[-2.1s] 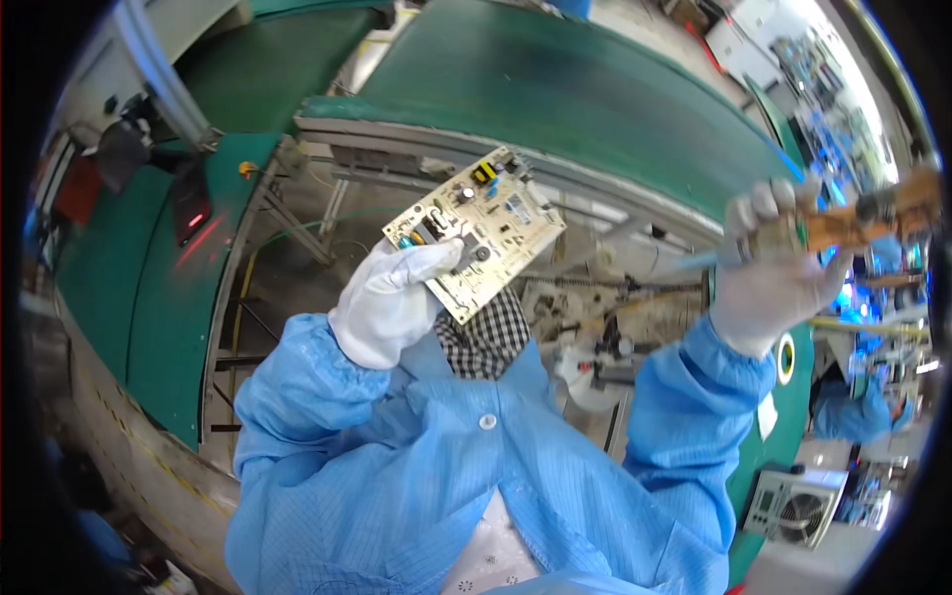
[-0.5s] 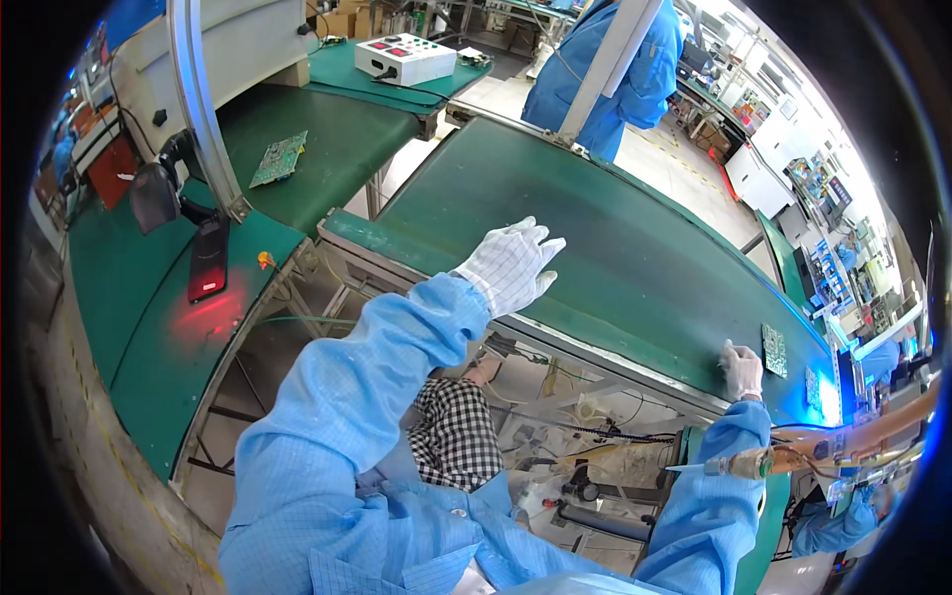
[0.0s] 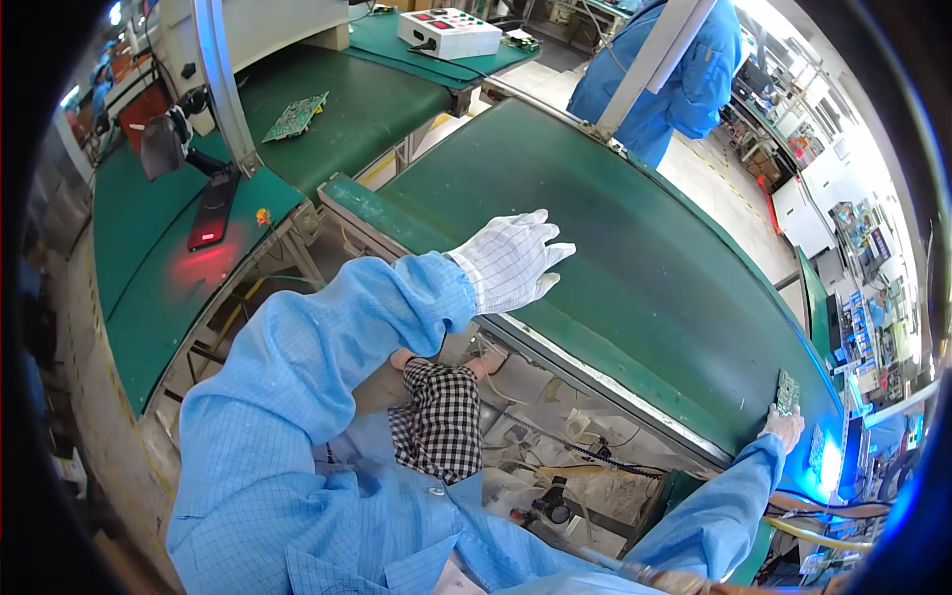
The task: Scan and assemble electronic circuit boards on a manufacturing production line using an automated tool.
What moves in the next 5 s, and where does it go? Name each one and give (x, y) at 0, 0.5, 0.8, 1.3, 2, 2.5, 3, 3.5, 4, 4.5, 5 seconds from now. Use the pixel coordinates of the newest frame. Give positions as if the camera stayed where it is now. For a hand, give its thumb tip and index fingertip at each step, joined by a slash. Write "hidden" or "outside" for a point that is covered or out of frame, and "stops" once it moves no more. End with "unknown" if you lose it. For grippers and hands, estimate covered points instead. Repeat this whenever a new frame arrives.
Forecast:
beige and green circuit board: (787, 394) (787, 379) (759, 328) (666, 391) (211, 292) (146, 262) (156, 254) (146, 254) (144, 251) (143, 244) (150, 237)
left hand: (551, 276)/(568, 244) (547, 275)/(562, 241) (555, 270)/(566, 237) (650, 408)/(665, 399) (243, 289)/(266, 239) (158, 251)/(175, 238) (163, 248)/(179, 235) (154, 244)/(171, 233) (146, 242)/(164, 230) (145, 237)/(161, 228) (149, 230)/(163, 222)
right hand: (773, 409)/(797, 407) (787, 393)/(786, 401) (758, 369)/(766, 365) (657, 429)/(656, 412) (693, 411)/(705, 399) stops

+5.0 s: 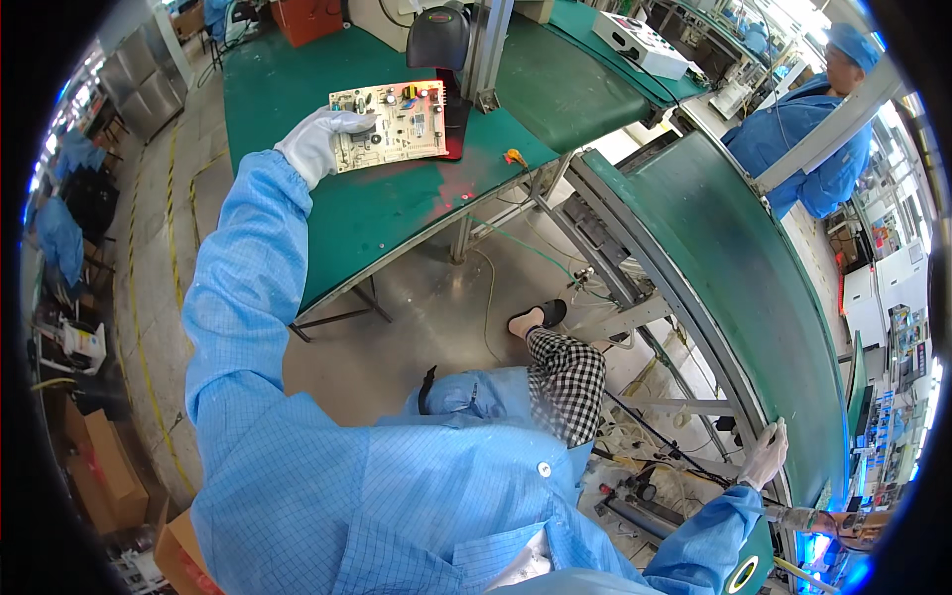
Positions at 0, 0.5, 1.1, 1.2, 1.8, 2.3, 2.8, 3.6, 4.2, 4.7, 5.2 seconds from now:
beige and green circuit board: (388, 123) (402, 115) (518, 228) (573, 285) (723, 425) (710, 446) (706, 447) (677, 441) (678, 437) (679, 435) (688, 427)
orange glue dispenser with blue nozzle: (833, 522) (833, 522) (833, 522) (833, 522) (867, 461) (851, 460) (840, 459) (842, 469) stops
left hand: (366, 117)/(379, 115) (374, 94)/(383, 91) (495, 217)/(517, 205) (545, 269)/(563, 258) (691, 424)/(703, 414) (669, 461)/(698, 441) (681, 472)/(703, 445) (629, 465)/(675, 418) (634, 468)/(677, 413) (641, 453)/(676, 412) (667, 415)/(677, 404)
right hand: (772, 427)/(782, 422) (772, 426)/(782, 421) (833, 549)/(847, 498) (833, 533)/(850, 490) (843, 442)/(841, 408) (853, 451)/(857, 393) (840, 441)/(856, 402) (833, 434)/(848, 406) (842, 437)/(847, 404) (832, 441)/(848, 408) (833, 449)/(856, 430)

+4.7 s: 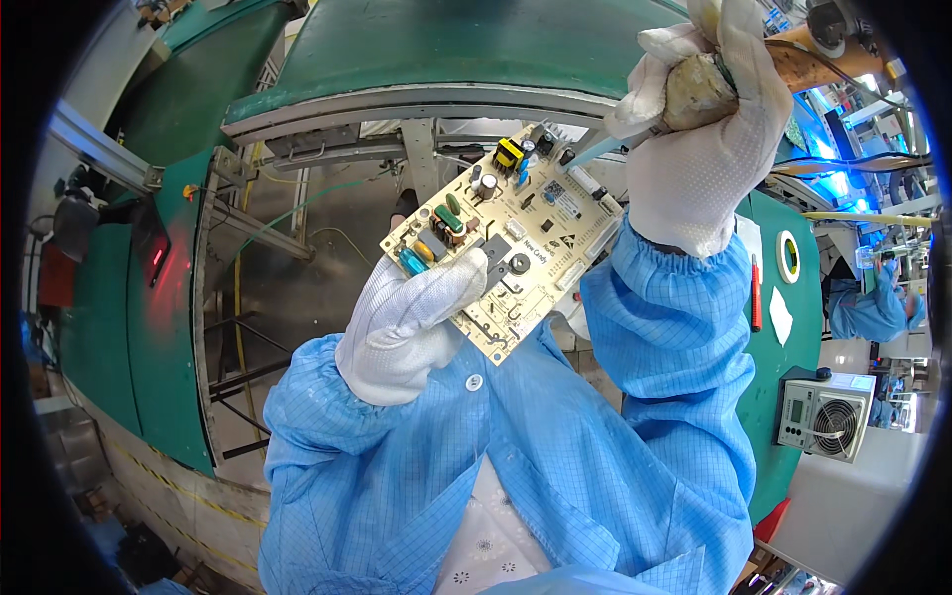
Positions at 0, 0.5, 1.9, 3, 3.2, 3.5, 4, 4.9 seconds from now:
beige and green circuit board: (503, 241) (488, 232) (267, 160) (162, 85) (114, 173) (148, 124) stops
orange glue dispenser with blue nozzle: (785, 64) (797, 98) (856, 82) hidden hidden hidden hidden hidden
left hand: (481, 302)/(477, 221) (453, 244)/(472, 211) (313, 168)/(340, 133) (187, 86)/(169, 90) (123, 164)/(111, 160) (246, 46)/(222, 34) (462, 43)/(446, 10) (461, 56)/(452, 17)
right hand: (726, 60)/(701, 0) (741, 70)/(753, 18) (790, 85)/(738, 49) (690, 125)/(703, 114) (640, 98)/(652, 84) (685, 122)/(698, 110) (682, 119)/(694, 107) (687, 98)/(689, 98)

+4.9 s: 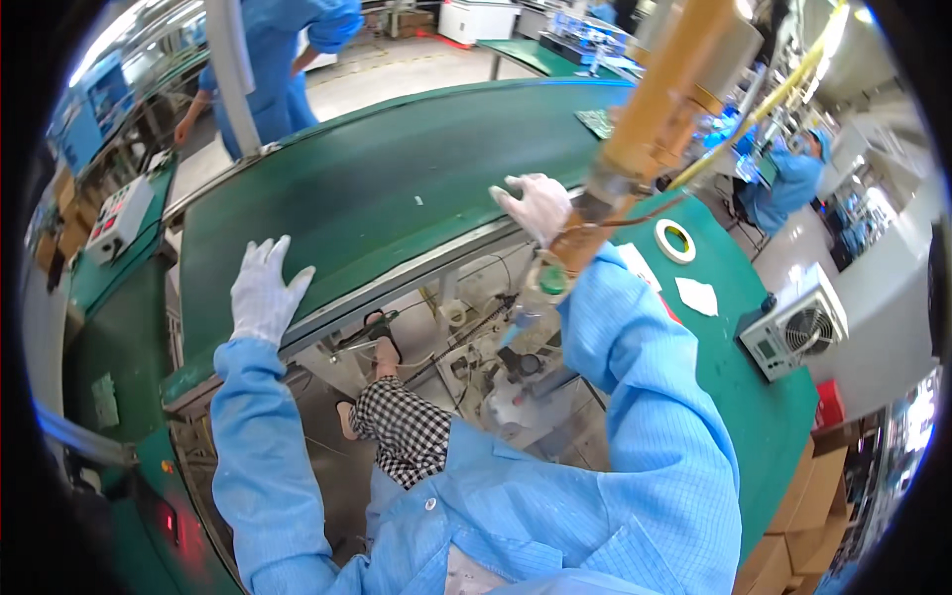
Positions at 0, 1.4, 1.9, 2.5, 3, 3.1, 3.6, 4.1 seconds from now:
left hand: (305, 273)/(282, 239) (284, 271)/(265, 248) (283, 271)/(266, 252) (278, 271)/(264, 253) (281, 268)/(266, 244) unknown
right hand: (499, 189)/(505, 182) (494, 197)/(508, 185) (500, 198)/(512, 192) (513, 194)/(518, 186) (517, 189)/(533, 178) (531, 186)/(527, 176) (511, 192)/(527, 181) (508, 194)/(525, 181)

